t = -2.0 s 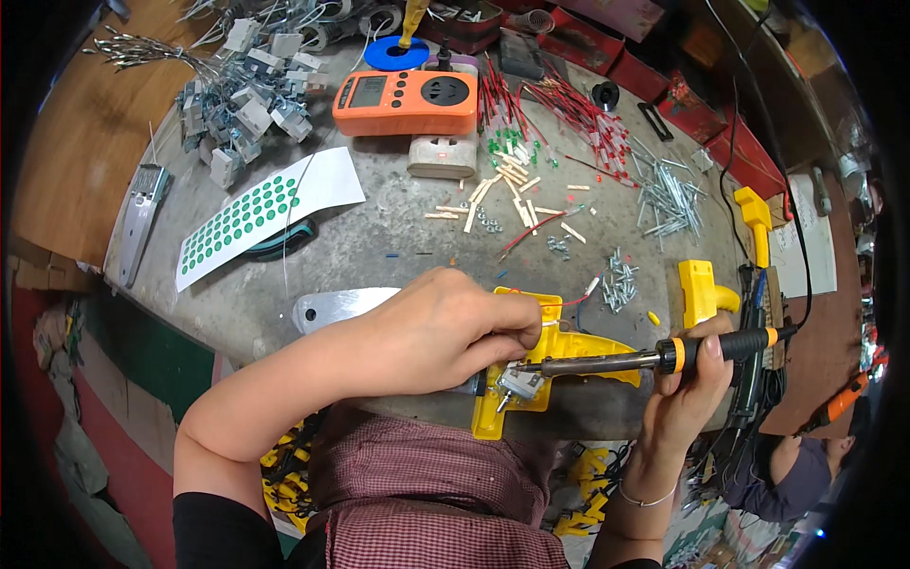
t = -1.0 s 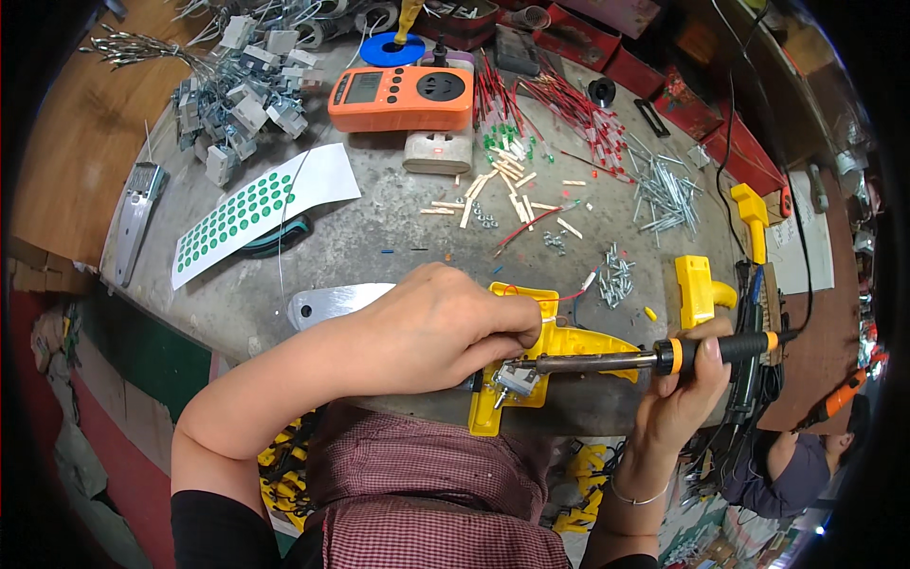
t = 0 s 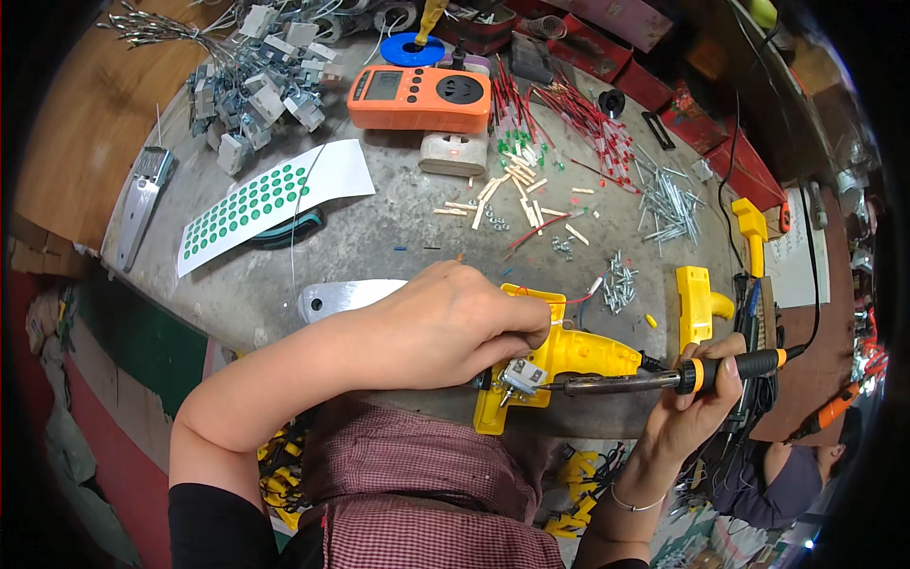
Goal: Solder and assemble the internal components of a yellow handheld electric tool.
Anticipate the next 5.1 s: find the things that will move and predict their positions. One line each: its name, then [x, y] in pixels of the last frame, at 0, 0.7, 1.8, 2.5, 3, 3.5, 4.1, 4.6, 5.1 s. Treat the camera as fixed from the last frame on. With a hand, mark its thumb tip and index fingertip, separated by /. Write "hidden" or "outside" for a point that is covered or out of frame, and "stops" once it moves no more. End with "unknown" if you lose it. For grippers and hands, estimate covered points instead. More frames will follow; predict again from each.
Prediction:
black and orange soldering iron: [682, 377] [674, 368] [669, 367] [653, 352] [656, 354] [673, 363] [656, 356] [657, 354] [672, 356]
left hand: [519, 349]/[525, 340] [512, 357]/[522, 346] [446, 351]/[477, 341] [511, 348]/[520, 335] [516, 348]/[524, 335] stops
right hand: [734, 356]/[709, 360] [721, 343]/[700, 355] [718, 346]/[696, 350] [702, 333]/[681, 340] [704, 336]/[686, 340] [731, 344]/[708, 346] [704, 336]/[686, 338] [707, 335]/[688, 338] [721, 334]/[700, 346]

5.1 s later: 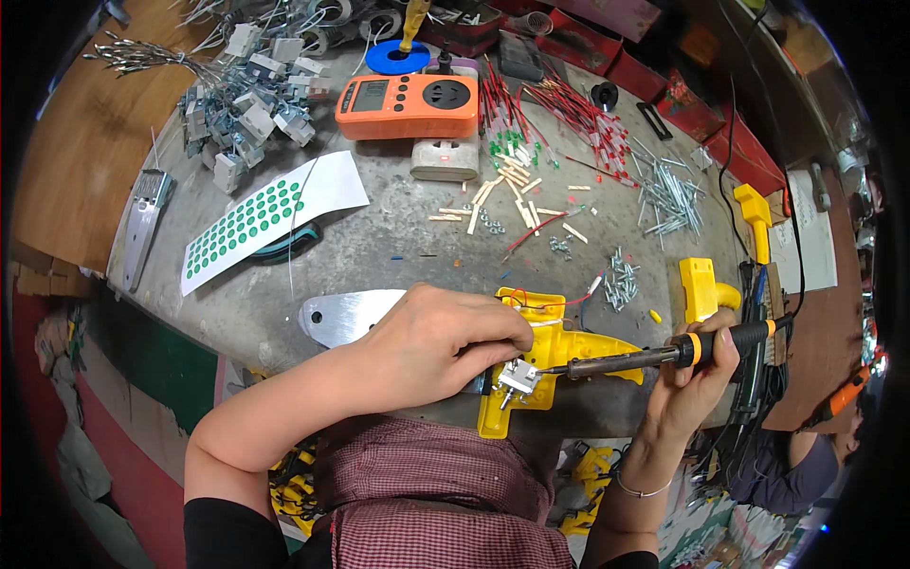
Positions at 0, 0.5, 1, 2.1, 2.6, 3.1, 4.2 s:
black and orange soldering iron: [677, 351] [668, 354] [671, 368] [675, 357] [668, 344] [670, 341] [657, 341]
left hand: [511, 355]/[524, 344] [507, 362]/[520, 352] [500, 374]/[520, 361] [397, 360]/[411, 329] [300, 360]/[302, 338] [437, 382]/[450, 372] [526, 355]/[567, 327]
right hand: [726, 327]/[705, 340] [717, 322]/[700, 333] [719, 336]/[700, 338] [724, 328]/[704, 335] [718, 322]/[696, 329] [713, 317]/[694, 327] [699, 314]/[681, 321]

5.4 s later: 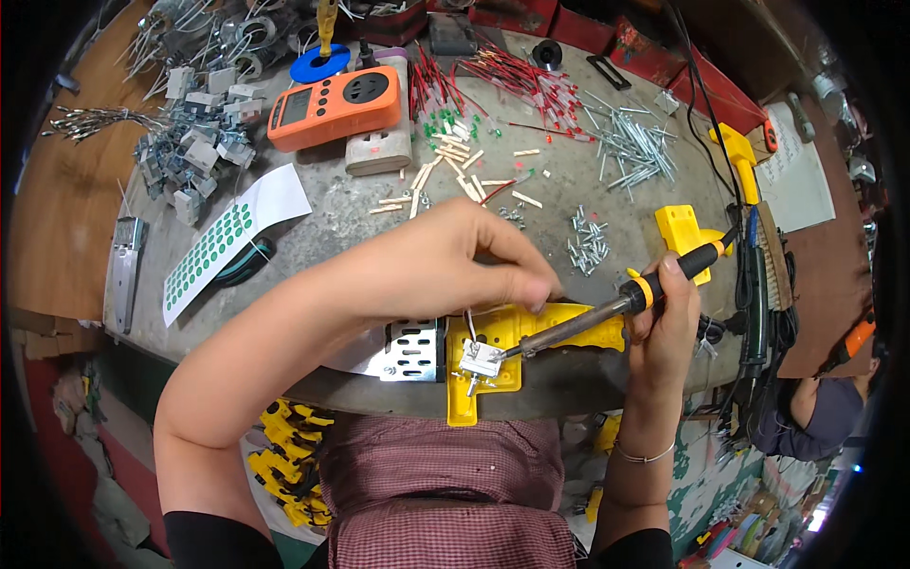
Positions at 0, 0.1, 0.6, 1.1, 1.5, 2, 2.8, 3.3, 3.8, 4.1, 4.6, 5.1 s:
black and orange soldering iron: [628, 299] [633, 301] [642, 309] [637, 308] [639, 310] [647, 316] [693, 307] outside [463, 14] stops
yellow tool housing with metal heating plate: [500, 330] [500, 330] [500, 330] [500, 330] [517, 325] [517, 326] [525, 323] [527, 335] [516, 330] [520, 329] [513, 328] [510, 328]
white and metal thermostat switch: [481, 358] [481, 358] [481, 358] [481, 358] [484, 361] [489, 362] [494, 359] [491, 366] [483, 363] [488, 371] [481, 377] [477, 376]
left hand: [549, 300]/[546, 297] [538, 321]/[538, 303] [511, 299]/[515, 279] [473, 353]/[481, 335] [494, 349]/[510, 329] [494, 342]/[509, 327] [499, 336]/[513, 323] [499, 343]/[507, 336] [487, 337]/[508, 325] [501, 354]/[517, 336] [497, 356]/[515, 339] [493, 359]/[499, 342]
right hand: [668, 256]/[655, 274] [674, 256]/[658, 275] [692, 268]/[674, 282] [686, 269]/[672, 286] [684, 273]/[671, 292] [699, 279]/[680, 296] [746, 265]/[724, 279] outside [593, 265]/[602, 216] [486, 426]/[534, 369] [472, 410]/[502, 357] [477, 402]/[492, 358]

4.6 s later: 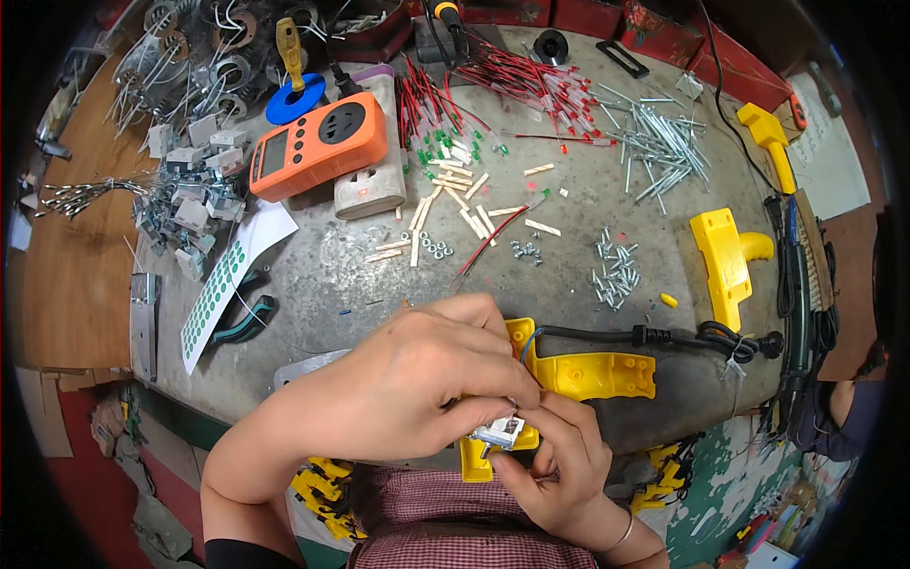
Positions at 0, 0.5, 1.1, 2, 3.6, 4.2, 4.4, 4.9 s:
yellow tool housing with metal heating plate: [535, 374] [530, 375] [518, 373] [508, 369] stops
white and metal thermostat switch: [499, 430] [494, 430] [485, 426] stops
left hand: [511, 418]/[530, 400] [508, 420]/[514, 402] [497, 427]/[501, 405] [489, 434]/[494, 410] [478, 421]/[469, 395] [476, 443]/[472, 416] [470, 428]/[460, 390] [467, 431]/[466, 401]

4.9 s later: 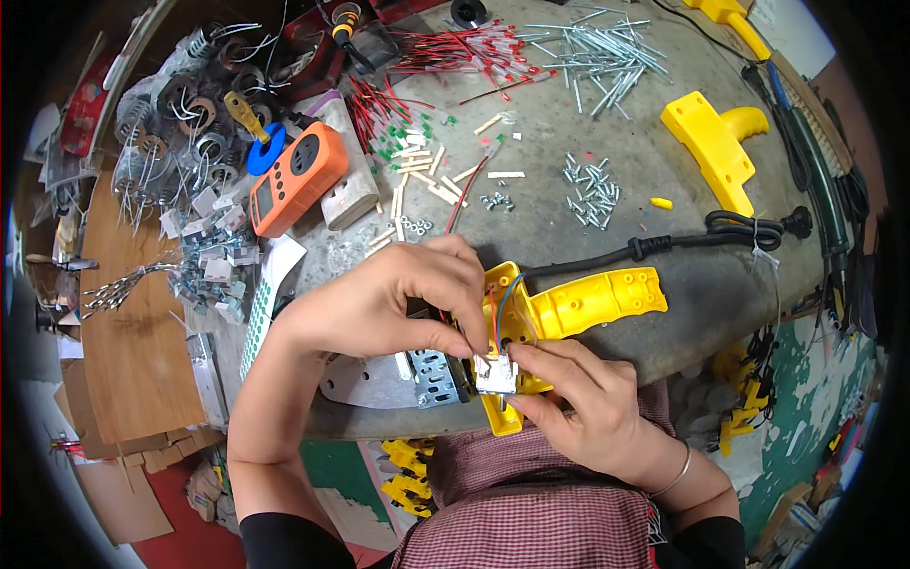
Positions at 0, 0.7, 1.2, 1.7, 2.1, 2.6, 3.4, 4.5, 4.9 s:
yellow tool housing with metal heating plate: [518, 320] [518, 319] [508, 327] [516, 327] [518, 339] [530, 341] [537, 348] [538, 334] [540, 335]
white and metal thermostat switch: [495, 374] [503, 382] [503, 377] [503, 377] [503, 377] [503, 377] [506, 404] [512, 380] [520, 404]
left hand: [475, 384]/[469, 356] [479, 392]/[474, 373] [463, 420]/[418, 340] [462, 404]/[432, 317] [451, 422]/[408, 327] [463, 426]/[414, 332] [494, 444]/[503, 413] [469, 423]/[517, 391] [489, 416]/[497, 382]
right hand: [514, 402]/[518, 346] [524, 401]/[512, 348] [530, 199]/[554, 189] [579, 324]/[573, 308] [585, 392]/[578, 373] [566, 369]/[550, 331] [570, 398]/[570, 336] [562, 371]/[557, 336] [550, 378]/[551, 338]

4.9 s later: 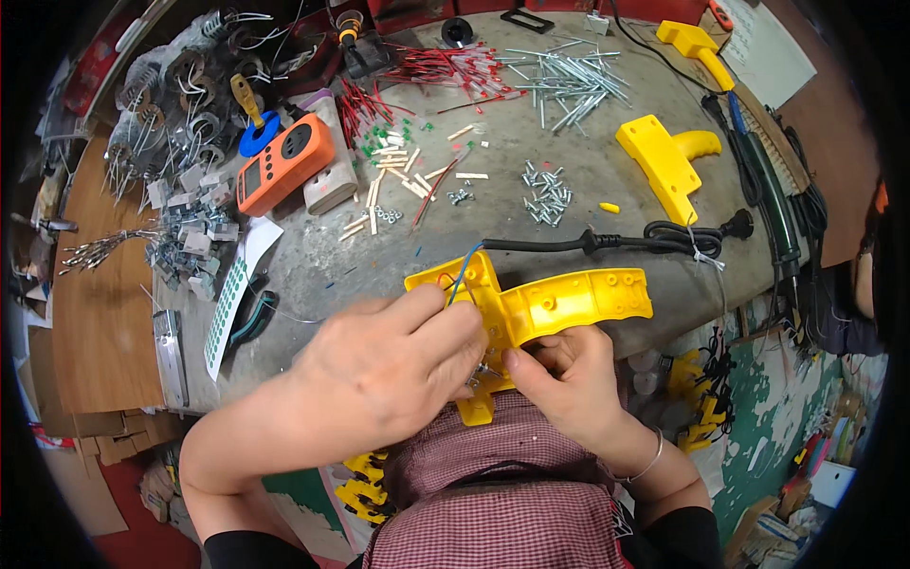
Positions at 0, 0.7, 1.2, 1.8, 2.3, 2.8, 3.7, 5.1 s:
yellow tool housing with metal heating plate: [495, 319] [483, 320] [486, 319] [482, 325] [475, 329] [478, 333] [481, 309] [466, 308]
white and metal thermostat switch: [476, 374] [460, 364] [452, 354] [446, 360] [442, 364] [446, 367] [491, 322] [459, 314]
left hand: [447, 383]/[455, 349] [428, 394]/[481, 370] [418, 374]/[451, 323] [428, 382]/[451, 335] [434, 380]/[445, 335] [425, 370]/[430, 337] [475, 442]/[472, 423] [423, 361]/[438, 342]
right hand: [503, 357]/[505, 323] [495, 355]/[498, 325] [481, 395]/[501, 318] [478, 393]/[494, 323] [471, 397]/[486, 328] [473, 392]/[487, 327] [483, 340]/[499, 298] [488, 359]/[506, 296]

